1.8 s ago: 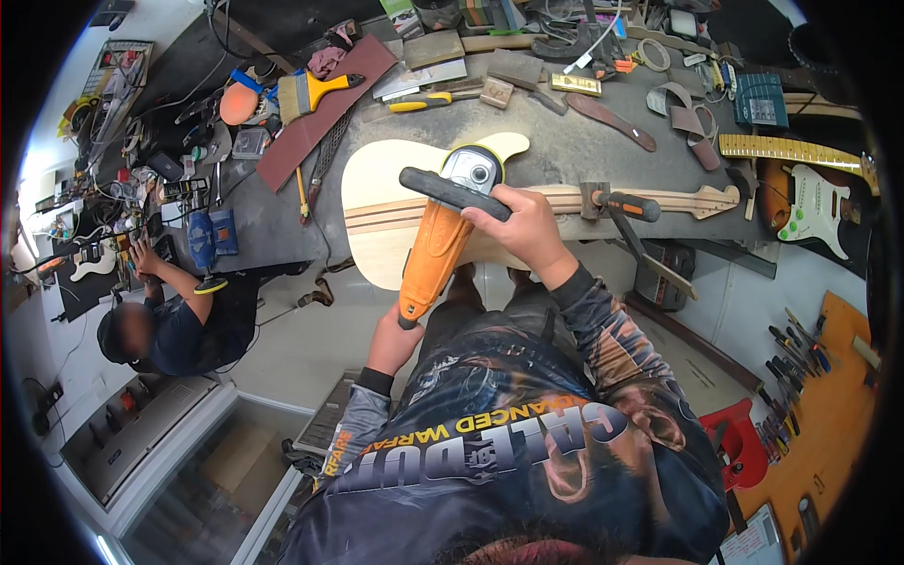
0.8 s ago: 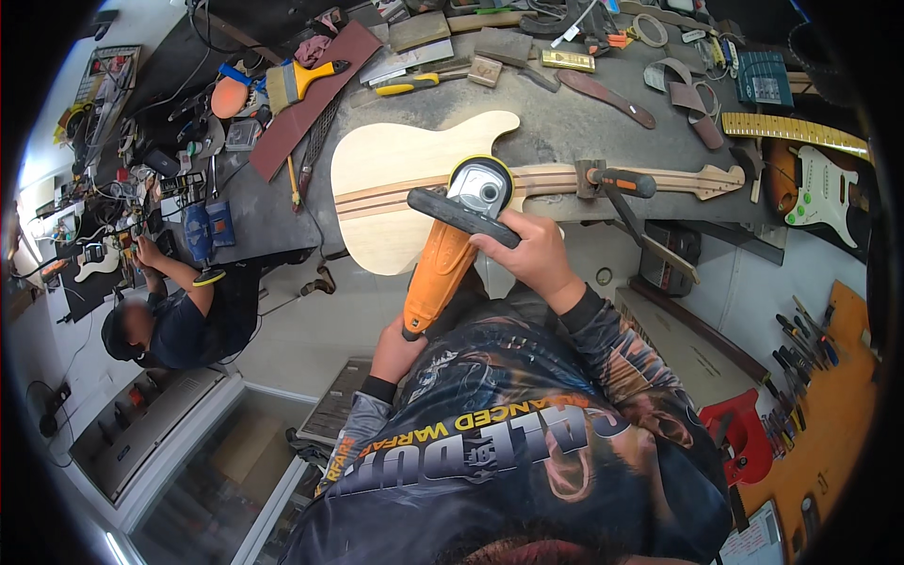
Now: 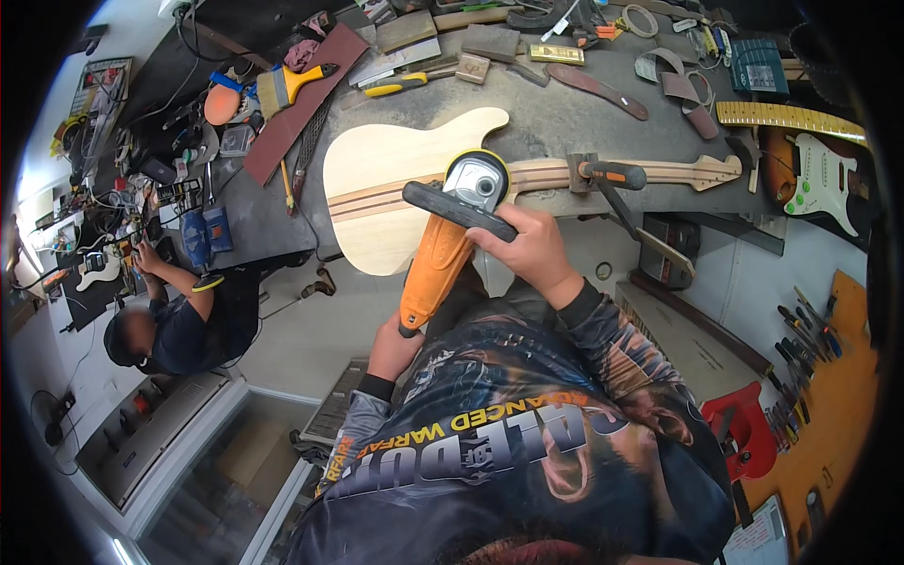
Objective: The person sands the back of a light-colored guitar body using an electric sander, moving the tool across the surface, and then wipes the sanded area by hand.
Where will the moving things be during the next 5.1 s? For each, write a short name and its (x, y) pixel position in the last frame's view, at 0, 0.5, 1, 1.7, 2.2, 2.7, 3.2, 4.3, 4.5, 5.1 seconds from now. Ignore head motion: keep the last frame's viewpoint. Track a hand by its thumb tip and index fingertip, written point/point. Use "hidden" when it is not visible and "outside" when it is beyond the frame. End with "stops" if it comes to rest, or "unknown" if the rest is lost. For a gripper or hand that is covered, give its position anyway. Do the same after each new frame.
orange electric sander: (448, 236) (452, 239) (451, 237) (432, 223) (431, 206) (424, 191) (429, 191) (428, 182) (428, 194) (409, 195)
left hand: (421, 331)/(415, 307) (419, 333)/(415, 310) (412, 328)/(409, 305) (370, 301)/(373, 278) (348, 270)/(355, 247) (340, 255)/(348, 233) (341, 253)/(350, 230) (341, 249)/(351, 224) (338, 252)/(349, 226) (337, 269)/(342, 248)
right hand: (468, 233)/(495, 224) (473, 240)/(500, 232) (472, 237)/(498, 228) (458, 230)/(483, 227) (456, 218)/(481, 222) (453, 206)/(478, 214) (456, 205)/(481, 211) (460, 198)/(483, 202) (457, 208)/(478, 212) (435, 206)/(462, 212)

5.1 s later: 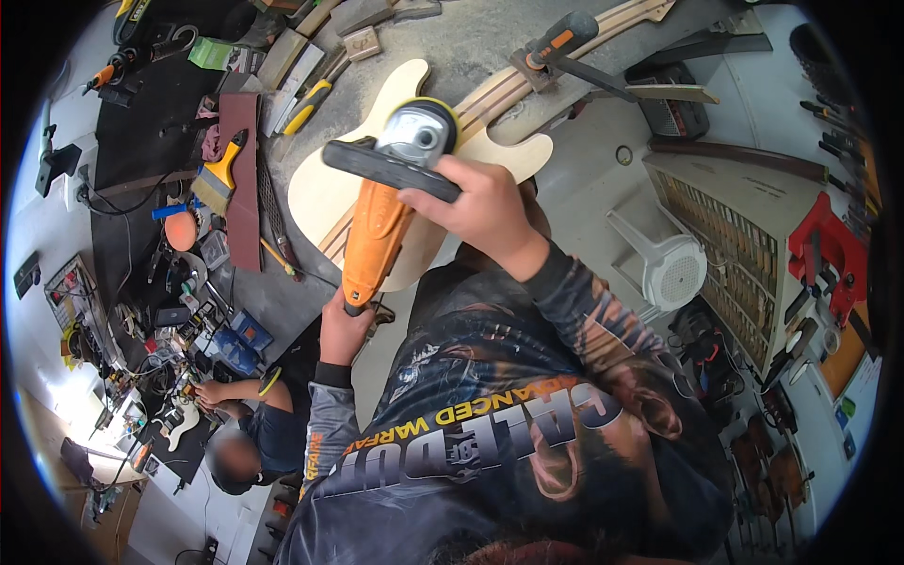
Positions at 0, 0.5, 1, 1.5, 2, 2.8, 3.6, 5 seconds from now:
orange electric sander: (383, 198) (389, 216) (395, 214) (404, 222) (408, 233) (386, 254) (361, 236) (359, 216)
left hand: (368, 305)/(362, 283) (379, 317)/(373, 294) (384, 316)/(377, 293) (394, 324)/(388, 302) (402, 332)/(395, 311) (409, 345)/(401, 331) (338, 327)/(333, 301) (304, 297)/(307, 276)
right hand: (402, 193)/(437, 181) (401, 213)/(438, 198) (407, 213)/(439, 191) (415, 222)/(446, 199) (421, 235)/(452, 205) (393, 257)/(420, 229) (379, 253)/(411, 231) (371, 238)/(407, 239)

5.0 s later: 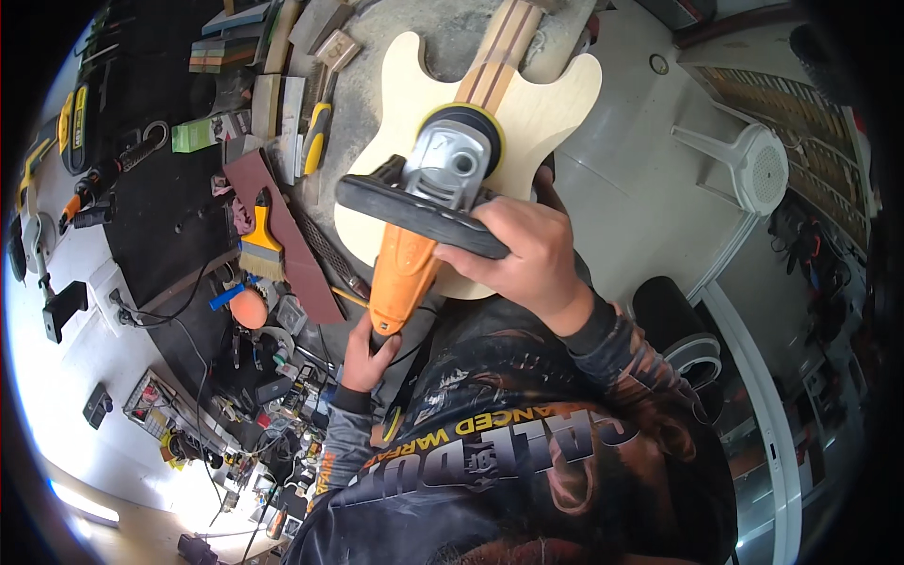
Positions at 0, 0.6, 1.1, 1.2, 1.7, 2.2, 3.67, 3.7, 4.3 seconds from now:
orange electric sander: (420, 226) (425, 231) (446, 230) (434, 230) (424, 243) (405, 247) (402, 243) (398, 243) (403, 251)
left hand: (395, 333)/(392, 309) (385, 337)/(402, 317) (399, 334)/(412, 309) (394, 334)/(407, 312) (397, 327)/(406, 309) (405, 334)/(397, 312) (392, 336)/(393, 317) stops
right hand: (440, 245)/(482, 230) (444, 249)/(487, 233) (478, 236)/(513, 221) (461, 236)/(499, 220) (445, 263)/(488, 248) (422, 266)/(463, 248) (417, 262)/(462, 245) (412, 262)/(456, 244) (417, 271)/(453, 253)

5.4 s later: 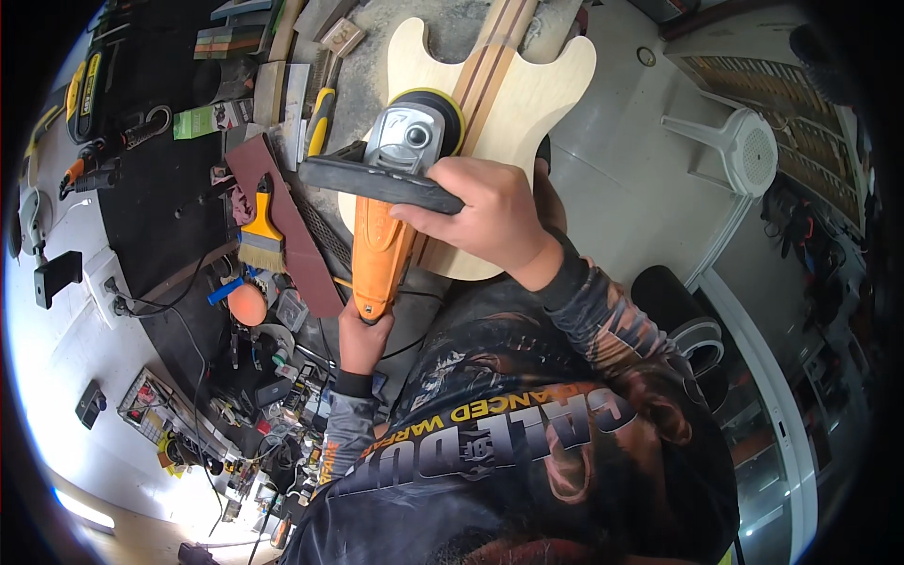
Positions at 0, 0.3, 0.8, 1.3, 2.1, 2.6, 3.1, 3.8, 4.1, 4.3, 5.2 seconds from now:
orange electric sander: (390, 203) (420, 218) (403, 229) (403, 224) (390, 243) (377, 253) (379, 258) (375, 256) (403, 252) (369, 257) (406, 299)
left hand: (389, 308)/(384, 288) (401, 320)/(397, 297) (397, 326)/(391, 307) (391, 323)/(385, 303) (393, 335)/(386, 316) (392, 341)/(386, 326) (388, 342)/(382, 329) (386, 338)/(380, 328) (398, 337)/(391, 323) (381, 338)/(375, 328) (400, 364)/(393, 348)
right hand: (400, 213)/(443, 188) (437, 228)/(479, 211) (412, 243)/(451, 222) (412, 239)/(454, 218) (400, 261)/(430, 239) (385, 273)/(413, 251) (389, 278)/(420, 258) (383, 277)/(412, 255) (414, 271)/(443, 253) (376, 279)/(404, 258) (413, 336)/(440, 320)

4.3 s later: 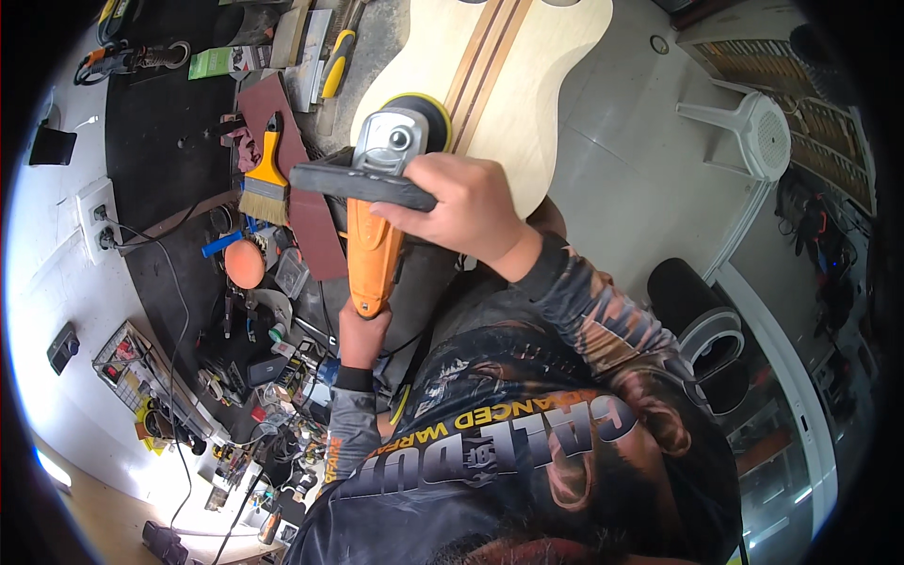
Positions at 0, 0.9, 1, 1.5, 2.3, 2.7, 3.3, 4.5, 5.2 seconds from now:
orange electric sander: (380, 202) (418, 254) (422, 257) (409, 259) (403, 263) (414, 265) (406, 266) (382, 265) (404, 270)
left hand: (387, 305)/(381, 295) (407, 337)/(400, 320) (409, 338)/(402, 320) (397, 346)/(391, 328) (394, 346)/(388, 328) (394, 347)/(388, 330) (388, 346)/(381, 329) (381, 346)/(374, 331) (398, 350)/(391, 334)
right hand: (386, 206)/(420, 182) (425, 280)/(457, 261) (428, 285)/(461, 266) (414, 292)/(441, 269) (408, 296)/(437, 273) (422, 303)/(451, 281) (411, 305)/(440, 282) (386, 303)/(418, 279) (408, 308)/(438, 286)

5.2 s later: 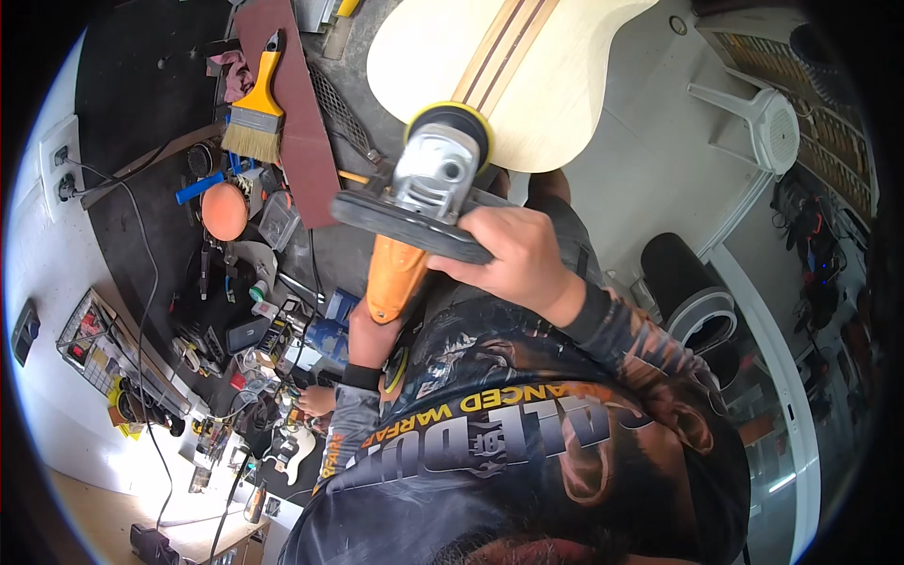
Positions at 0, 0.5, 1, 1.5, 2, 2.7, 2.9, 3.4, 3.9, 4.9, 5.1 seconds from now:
orange electric sander: (415, 216) (368, 195) (474, 221) (421, 213) (450, 228) (444, 194) (446, 205) (461, 146) (433, 125) (424, 237) (427, 280)
left hand: (398, 308)/(390, 290) (380, 295)/(372, 283) (421, 306)/(415, 284) (401, 305)/(392, 286) (418, 313)/(410, 293) (413, 295)/(406, 272) (416, 301)/(409, 277) (424, 269)/(417, 247) (427, 254)/(417, 241) (475, 344)/(464, 318) (498, 347)/(481, 335)
right hand: (432, 257)/(470, 233) (377, 222)/(416, 195) (503, 262)/(537, 243) (443, 250)/(479, 224) (475, 272)/(510, 250) (469, 226)/(504, 202) (470, 233)/(507, 212) (505, 162)/(542, 141) (472, 112)/(517, 92) (402, 249)/(413, 206) (397, 337)/(412, 278)

